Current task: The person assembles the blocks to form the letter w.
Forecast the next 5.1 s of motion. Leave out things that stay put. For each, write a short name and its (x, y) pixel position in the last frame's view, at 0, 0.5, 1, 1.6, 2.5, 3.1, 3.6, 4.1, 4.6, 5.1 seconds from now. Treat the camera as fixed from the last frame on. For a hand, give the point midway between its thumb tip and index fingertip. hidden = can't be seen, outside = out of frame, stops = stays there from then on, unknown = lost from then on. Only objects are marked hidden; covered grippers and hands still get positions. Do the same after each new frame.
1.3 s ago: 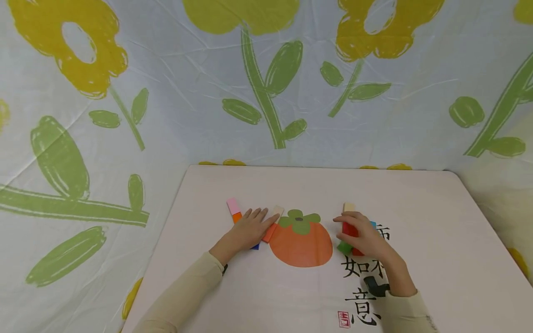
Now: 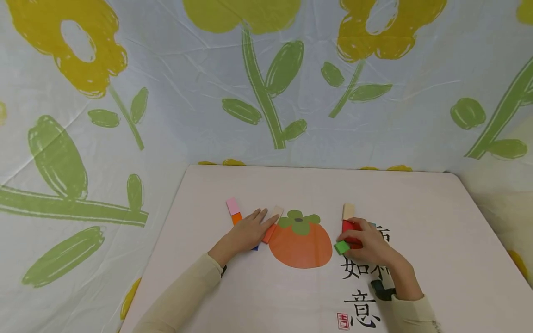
small green block: (341, 247) (334, 238) (312, 213) (292, 208) (288, 205) stops
left hand: (272, 225) (272, 225) (272, 225) (273, 224) (273, 225) (273, 224) (275, 218) (283, 209) stops
right hand: (345, 249) (338, 241) (315, 216) (294, 210) (290, 206) (290, 206) (293, 206) (317, 214) (345, 228) (357, 230)

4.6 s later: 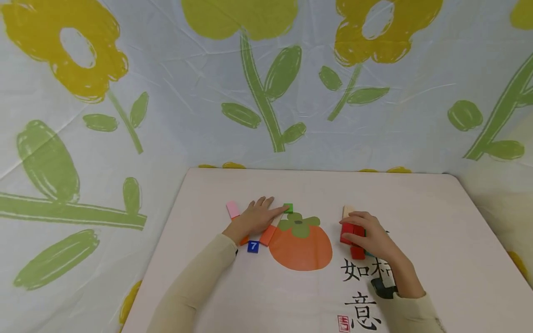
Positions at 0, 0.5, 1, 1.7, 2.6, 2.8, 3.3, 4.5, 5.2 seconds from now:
red rectangular block: (359, 231) (359, 231) (359, 231) (359, 234) (323, 217) (314, 217) (300, 219) stops
right hand: (345, 230) (357, 232) (364, 237) (362, 237) (327, 219) (319, 218) (304, 220) stops

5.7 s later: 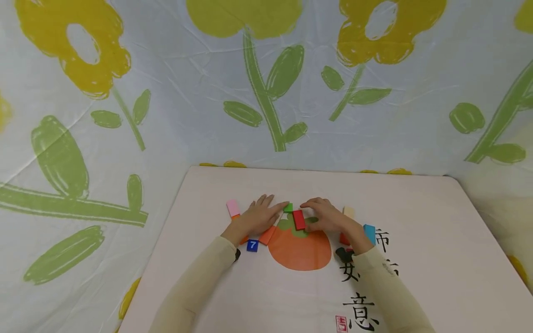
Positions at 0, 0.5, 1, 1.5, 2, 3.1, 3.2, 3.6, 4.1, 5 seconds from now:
red rectangular block: (343, 240) (343, 240) (343, 240) (343, 240) (343, 240) (342, 229) (339, 227) (326, 227) (316, 232) (306, 239)
left hand: (286, 210) (294, 224) (296, 228) unknown
right hand: (305, 219) (325, 220) (349, 227) (358, 237) (354, 236) (347, 232) (344, 231) (330, 230) (320, 234) (309, 239)

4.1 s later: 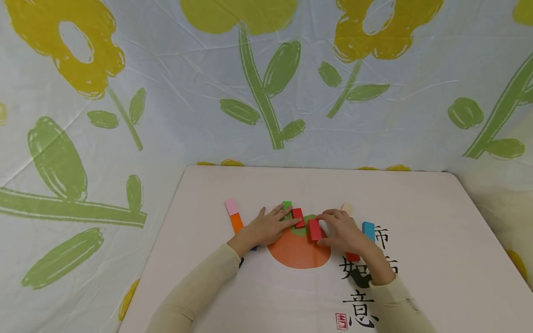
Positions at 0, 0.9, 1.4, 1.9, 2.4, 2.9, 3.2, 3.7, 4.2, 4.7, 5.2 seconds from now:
red rectangular block: (315, 230) (304, 237) stops
right hand: (319, 232) (307, 238) (308, 237) (308, 238) (308, 239) (308, 239) (309, 240) (309, 240) (313, 238) (334, 243) (347, 253)

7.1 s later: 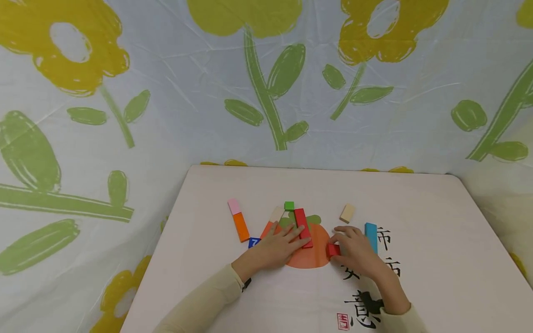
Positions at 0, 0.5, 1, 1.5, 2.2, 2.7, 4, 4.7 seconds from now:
small red square block: (333, 250) (324, 253) (322, 254) (316, 251) stops
right hand: (333, 253) (323, 256) (321, 257) (315, 254) (315, 255) (315, 255) (368, 236) (372, 242)

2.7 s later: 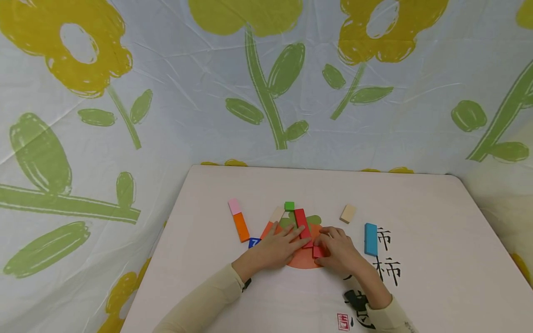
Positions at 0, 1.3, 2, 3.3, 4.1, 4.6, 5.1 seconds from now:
long light blue block: (371, 240) (371, 240) (371, 239) (340, 234) (332, 236) stops
right hand: (318, 255) (369, 235) (374, 241) (345, 238) (336, 238) stops

